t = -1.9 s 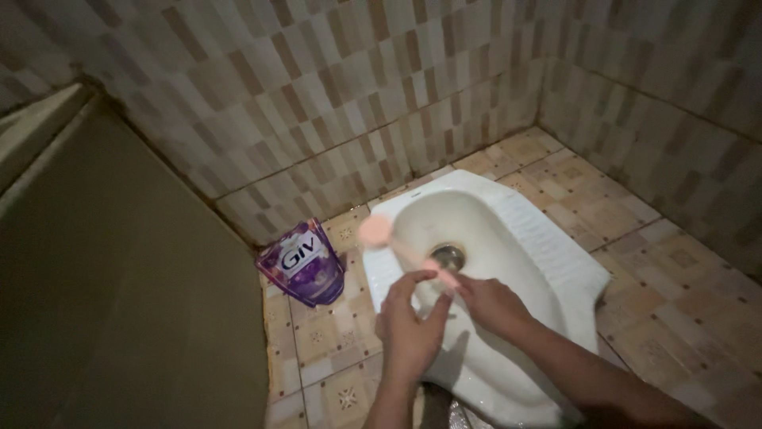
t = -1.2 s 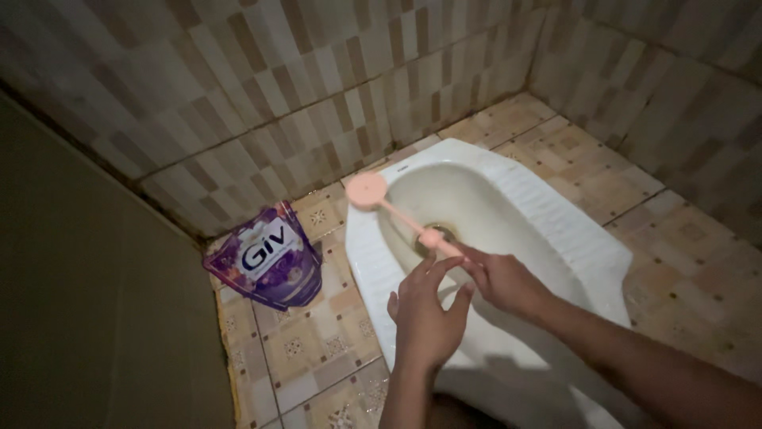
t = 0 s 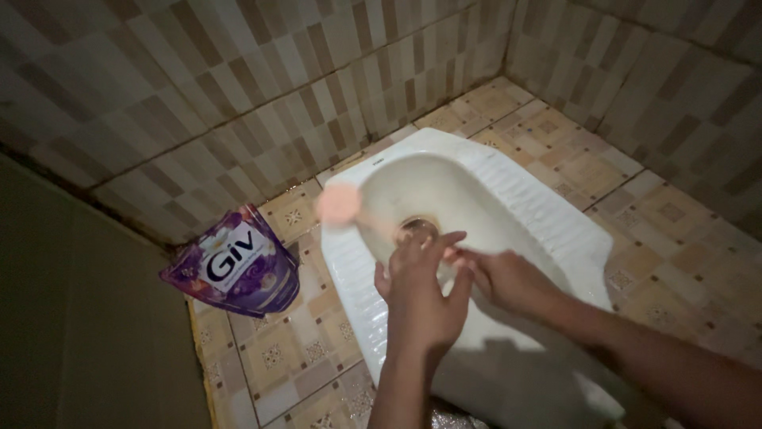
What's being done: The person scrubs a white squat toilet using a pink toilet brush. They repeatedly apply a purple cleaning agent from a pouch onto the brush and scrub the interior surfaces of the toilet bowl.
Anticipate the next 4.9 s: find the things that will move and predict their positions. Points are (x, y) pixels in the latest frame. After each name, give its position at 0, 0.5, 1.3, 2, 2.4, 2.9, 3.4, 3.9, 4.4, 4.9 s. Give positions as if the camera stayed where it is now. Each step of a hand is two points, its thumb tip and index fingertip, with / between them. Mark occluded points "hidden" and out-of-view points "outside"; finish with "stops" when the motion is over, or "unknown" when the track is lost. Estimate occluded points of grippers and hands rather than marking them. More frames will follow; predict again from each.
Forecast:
pink toilet brush: (391, 231) (387, 238) (402, 209) (389, 236) (392, 233) (405, 216) (411, 218) (398, 246) (407, 208) (406, 213)
left hand: (469, 269)/(462, 238) (466, 277)/(457, 238) (484, 277)/(480, 236) (550, 306)/(537, 270) (546, 310)/(536, 280) (550, 306)/(538, 274) (560, 311)/(552, 287) (563, 310)/(549, 280) (565, 316)/(548, 284) (550, 321)/(542, 302)
right hand: (465, 267)/(450, 254) (455, 263)/(457, 262) (442, 256)/(426, 241) (440, 265)/(420, 244) (446, 267)/(427, 243) (458, 266)/(438, 239) (465, 276)/(446, 244) (462, 278)/(440, 246) (456, 250)/(447, 228) (471, 270)/(458, 230)

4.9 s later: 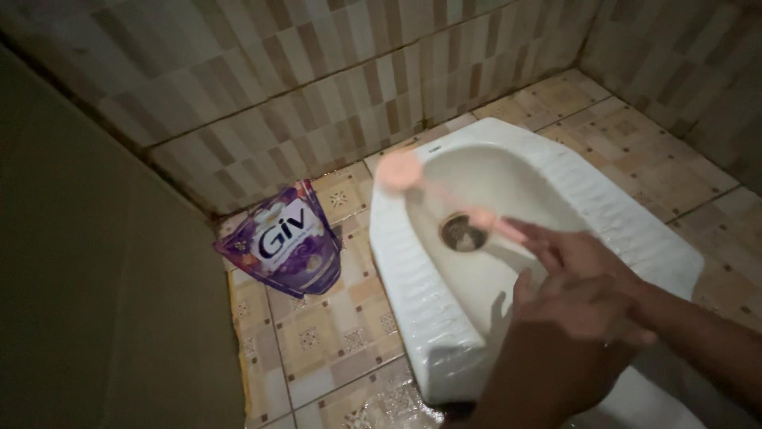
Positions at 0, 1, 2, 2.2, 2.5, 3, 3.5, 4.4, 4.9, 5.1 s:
pink toilet brush: (464, 209) (479, 185) (478, 213) (479, 228) (476, 234) (457, 244) (448, 201) (466, 204) (459, 214) (452, 222)
left hand: (646, 350)/(635, 325) (671, 344)/(639, 306) (721, 383)/(679, 337) (705, 391)/(670, 343) (688, 382)/(685, 350) (714, 399)/(676, 342) (606, 298)/(591, 264) (580, 307)/(567, 275) (590, 305)/(579, 271) (605, 308)/(596, 271)
right hand: (534, 279)/(520, 233) (519, 234)/(506, 213) (540, 281)/(520, 248) (536, 291)/(521, 265) (536, 296)/(515, 272) (514, 298)/(487, 258) (482, 254)/(466, 221) (517, 258)/(503, 215) (517, 282)/(496, 223) (512, 272)/(490, 230)

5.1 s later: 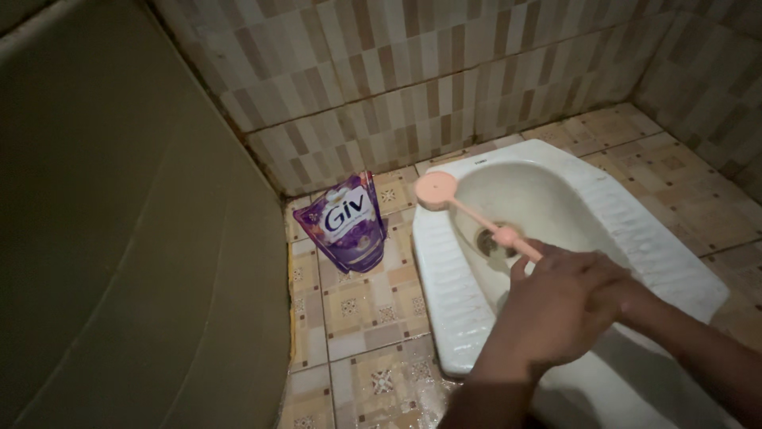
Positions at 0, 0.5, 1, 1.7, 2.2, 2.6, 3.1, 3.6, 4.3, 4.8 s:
pink toilet brush: (492, 226) (506, 215) (501, 212) (511, 193) (488, 206) (510, 192) (486, 212) (517, 200) (513, 196) (486, 210)
left hand: (621, 308)/(618, 278) (640, 326)/(636, 287) (638, 321)/(634, 283) (631, 306)/(622, 271) (624, 301)/(621, 272) (621, 276)/(613, 262) (638, 289)/(636, 264) (629, 307)/(621, 289) (636, 309)/(633, 290) (640, 317)/(634, 289)
right hand: (541, 277)/(526, 238) (555, 271)/(537, 236) (545, 259)/(530, 231) (536, 247)/(529, 223) (534, 238)/(520, 217) (540, 237)/(537, 215) (510, 265)/(498, 234) (544, 268)/(532, 228) (526, 256)/(521, 227) (541, 256)/(532, 229)

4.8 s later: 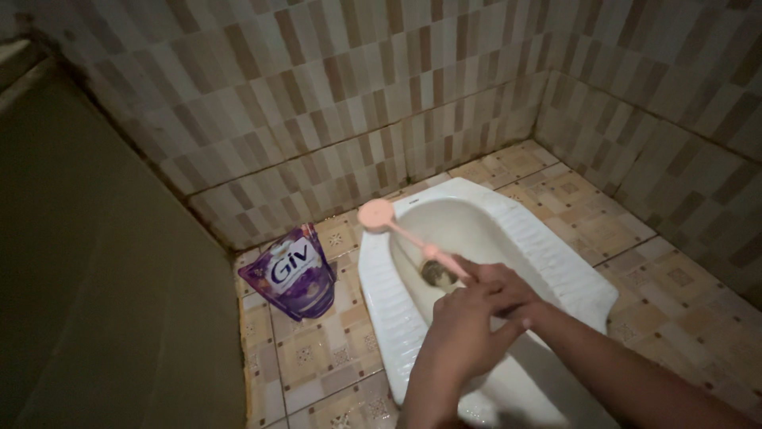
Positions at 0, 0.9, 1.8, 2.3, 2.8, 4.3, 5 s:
pink toilet brush: (420, 243) (457, 226) (478, 217) (439, 234) (429, 236) (463, 217) (467, 220)
left hand: (529, 322)/(526, 300) (536, 328)/(535, 310) (537, 326)/(535, 301) (546, 328)/(539, 298) (535, 325)/(530, 305) (536, 320)/(532, 286) (550, 309)/(546, 287)
right hand: (470, 279)/(462, 255) (482, 273)/(483, 247) (497, 275)/(494, 244) (481, 269)/(477, 245) (468, 278)/(455, 248) (491, 261)/(488, 240) (473, 272)/(462, 252)

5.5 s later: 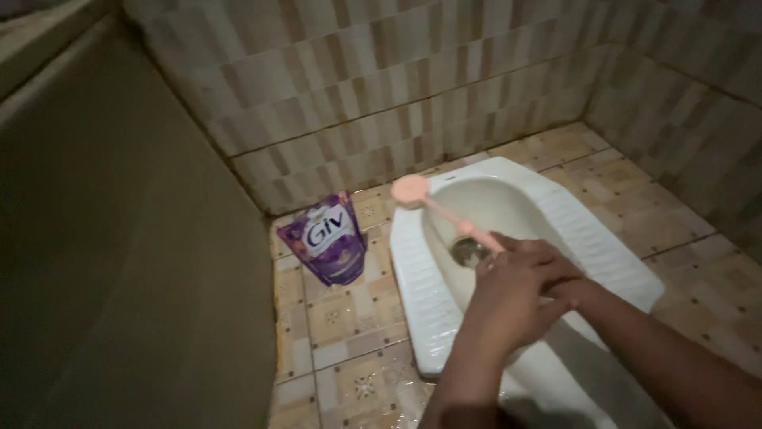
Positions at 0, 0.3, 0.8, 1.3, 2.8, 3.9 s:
pink toilet brush: (455, 220) (453, 226) (469, 213) (452, 236) (471, 218) (447, 221)
left hand: (573, 304)/(574, 276) (576, 316)/(576, 282) (575, 324)/(572, 283) (578, 324)/(578, 286) (576, 333)/(576, 286) (551, 289)/(540, 259)
right hand: (498, 266)/(488, 237) (504, 272)/(491, 238) (506, 268)/(498, 238) (494, 270)/(479, 238) (511, 273)/(495, 245) (483, 267)/(470, 238)

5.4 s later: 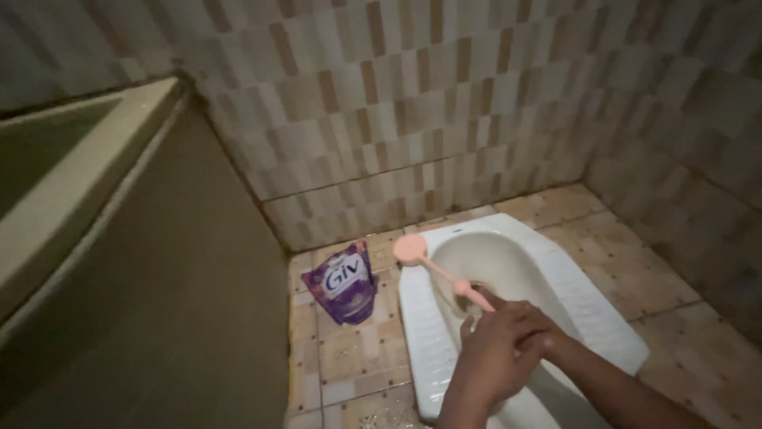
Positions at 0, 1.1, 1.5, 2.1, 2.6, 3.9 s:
pink toilet brush: (451, 280) (474, 264) (502, 258) (534, 253) (557, 268) (543, 253)
left hand: (546, 343)/(547, 330) (563, 340)/(561, 319) (584, 355)/(583, 333) (610, 365)/(612, 343) (612, 367)/(614, 342) (612, 368)/(616, 348)
right hand: (489, 324)/(479, 283) (508, 307)/(502, 276) (523, 305)/(524, 276) (563, 304)/(557, 272) (579, 327)/(581, 284) (567, 302)/(565, 274)

